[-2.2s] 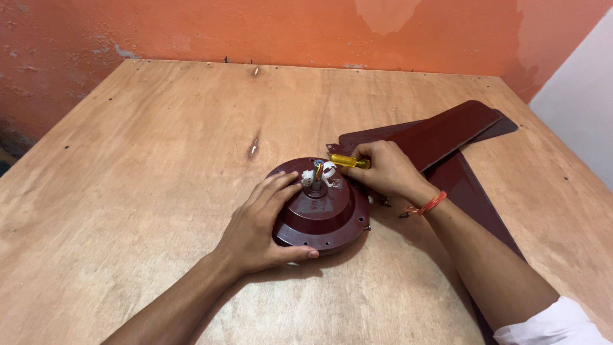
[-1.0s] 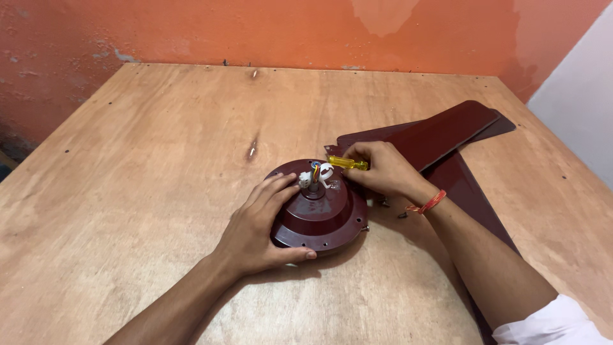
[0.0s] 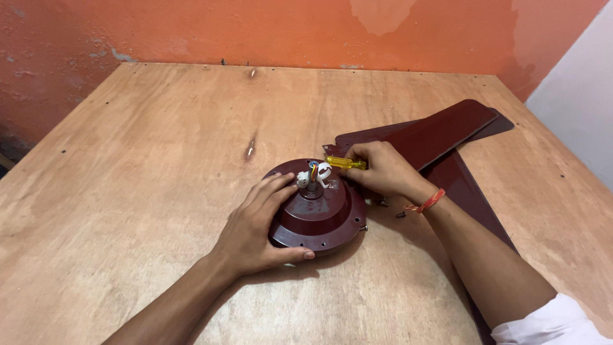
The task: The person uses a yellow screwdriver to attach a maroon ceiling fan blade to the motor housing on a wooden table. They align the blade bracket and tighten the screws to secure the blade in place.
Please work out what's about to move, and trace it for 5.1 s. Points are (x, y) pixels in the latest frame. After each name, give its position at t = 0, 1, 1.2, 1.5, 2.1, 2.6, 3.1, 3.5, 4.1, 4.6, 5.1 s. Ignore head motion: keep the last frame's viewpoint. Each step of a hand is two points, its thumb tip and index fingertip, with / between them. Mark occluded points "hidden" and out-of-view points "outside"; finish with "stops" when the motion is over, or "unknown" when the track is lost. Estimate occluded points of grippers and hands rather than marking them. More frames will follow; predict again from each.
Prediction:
yellow-handled screwdriver: (347, 163) (362, 159) (379, 178) (376, 168) (383, 180) (381, 175) (361, 168) (361, 165) stops
maroon fan blade: (427, 137) (427, 137) (427, 137) (427, 137) (424, 135) (423, 133) (412, 131) (405, 127) stops
left hand: (311, 258)/(294, 186) (311, 259)/(295, 186) (310, 257)/(295, 186) (309, 255)/(294, 185) (310, 256)/(293, 186) (309, 257)/(293, 185) (309, 258)/(292, 186) (309, 259)/(293, 185) (270, 248)/(252, 163) (265, 225)/(256, 173) (274, 241)/(266, 176)
right hand: (344, 171)/(347, 167) (358, 172)/(366, 173) (378, 195)/(384, 190) (371, 185)/(378, 172) (393, 200)/(393, 165) (389, 189)/(389, 165) (366, 171)/(372, 163) (365, 168)/(366, 155) (354, 169)/(369, 164) stops

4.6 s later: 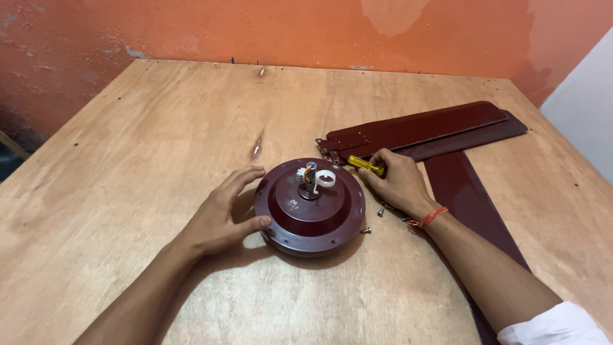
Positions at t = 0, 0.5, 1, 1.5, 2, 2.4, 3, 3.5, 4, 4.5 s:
yellow-handled screwdriver: (368, 166) (368, 165) (370, 163) (369, 161) (370, 161) (371, 161) (381, 147) (382, 145) (384, 147) (394, 140)
left hand: (271, 225)/(263, 173) (280, 241)/(273, 176) (262, 212)/(253, 166) (262, 193)/(254, 167) (286, 223)/(268, 165) (288, 228)/(273, 168) (233, 167)/(253, 163) (282, 129)/(279, 134) (331, 152)/(320, 155) (339, 120)/(335, 135)
right hand: (362, 171)/(375, 167) (363, 170)/(375, 165) (365, 167)/(375, 163) (364, 166)/(375, 161) (365, 167)/(375, 162) (365, 166)/(376, 161) (375, 149)/(383, 153) (378, 148)/(383, 154) (378, 149)/(384, 155) (386, 140)/(390, 155)

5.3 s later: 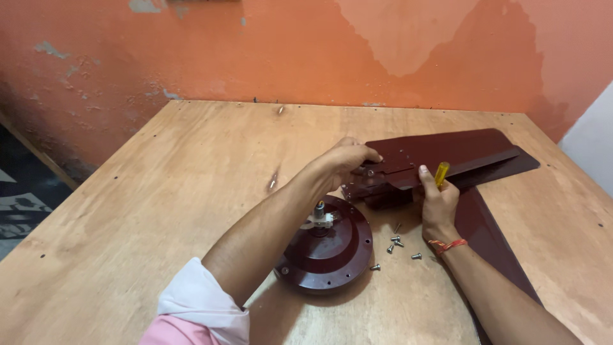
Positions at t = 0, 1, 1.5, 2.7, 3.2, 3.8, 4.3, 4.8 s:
yellow-handled screwdriver: (441, 175) (440, 190) (416, 190) (425, 185) (418, 186) (438, 180) (433, 181) (424, 183)
maroon fan blade: (436, 158) (459, 135) (318, 73) (190, 181) (139, 184) stops
left hand: (378, 156)/(375, 158) (393, 146)/(389, 157) (281, 102)/(289, 99) (228, 213)/(220, 194) (232, 218)/(205, 199) (230, 215)/(211, 201) stops
right hand: (423, 165)/(422, 183) (425, 181)/(422, 197) (399, 179)/(404, 186) (407, 175)/(413, 188) (403, 174)/(420, 198) (424, 167)/(419, 189) (418, 170)/(414, 189) (411, 175)/(416, 192)

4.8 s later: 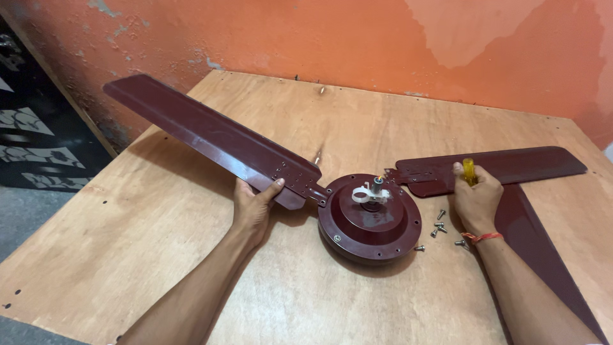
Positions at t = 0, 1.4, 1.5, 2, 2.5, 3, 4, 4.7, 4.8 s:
yellow-handled screwdriver: (469, 172) (462, 174) (465, 172) (462, 176) (446, 218) (445, 220) (460, 214) (446, 226) (444, 224)
right hand: (457, 164)/(459, 181) (447, 164)/(460, 183) (453, 161)/(462, 184) (447, 171)/(457, 179) (442, 227)/(441, 218) (446, 230)/(446, 220) (458, 224)/(460, 219) (442, 233)/(441, 226) (440, 233)/(443, 228)

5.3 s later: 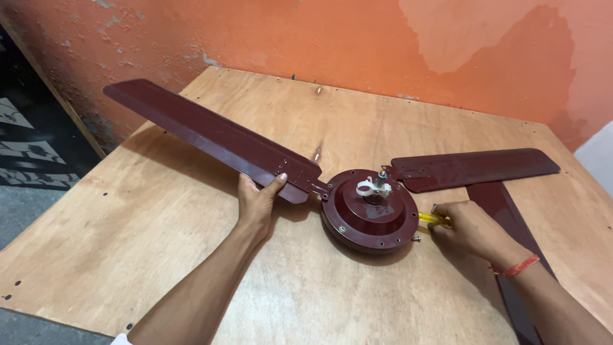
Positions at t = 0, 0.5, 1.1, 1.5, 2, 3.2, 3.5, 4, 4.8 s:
yellow-handled screwdriver: (434, 219) (433, 222) (437, 221) (445, 224) (442, 155) (330, 173) stops
right hand: (435, 229)/(437, 225) (434, 228)/(435, 222) (431, 230)/(438, 221) (446, 231)/(447, 222) (431, 166)/(431, 155) (337, 183)/(336, 176) (336, 183)/(337, 178) (334, 185)/(335, 178) (332, 186)/(334, 177)

